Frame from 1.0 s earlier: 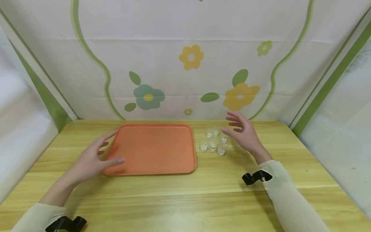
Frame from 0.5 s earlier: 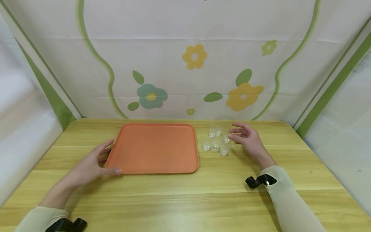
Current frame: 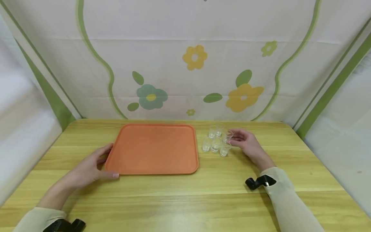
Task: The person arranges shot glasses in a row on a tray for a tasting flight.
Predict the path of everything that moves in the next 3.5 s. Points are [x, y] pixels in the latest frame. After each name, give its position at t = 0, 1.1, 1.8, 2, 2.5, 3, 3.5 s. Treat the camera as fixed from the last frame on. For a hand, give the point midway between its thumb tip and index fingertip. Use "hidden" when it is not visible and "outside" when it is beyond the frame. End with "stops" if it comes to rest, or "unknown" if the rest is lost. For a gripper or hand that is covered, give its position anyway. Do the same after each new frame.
clear shot glass: [228, 138] [228, 138] [230, 131] [229, 129] [227, 127] [221, 127] [210, 128]
right hand: [229, 137] [228, 137] [230, 128] [229, 126] [226, 125] [220, 126] [207, 127]

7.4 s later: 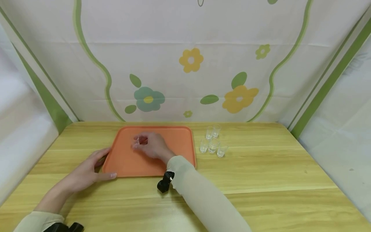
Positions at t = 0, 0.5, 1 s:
right hand: [131, 145] [131, 144] [136, 139]

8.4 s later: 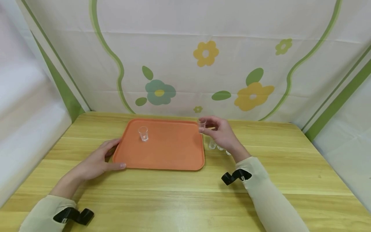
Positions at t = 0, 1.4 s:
clear shot glass: [202, 126] [178, 136]
right hand: [198, 126] [173, 137]

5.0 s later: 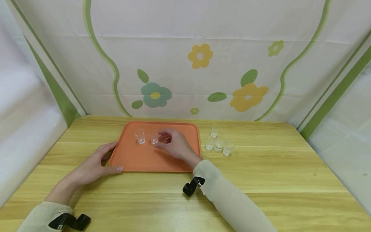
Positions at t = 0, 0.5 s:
right hand: [154, 140] [164, 138]

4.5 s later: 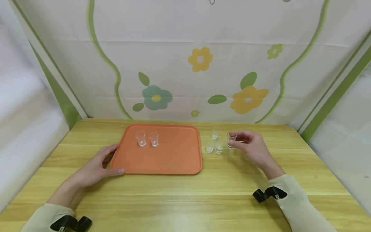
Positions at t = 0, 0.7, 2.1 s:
clear shot glass: [232, 140] [217, 135] [192, 139]
right hand: [229, 139] [215, 134] [188, 139]

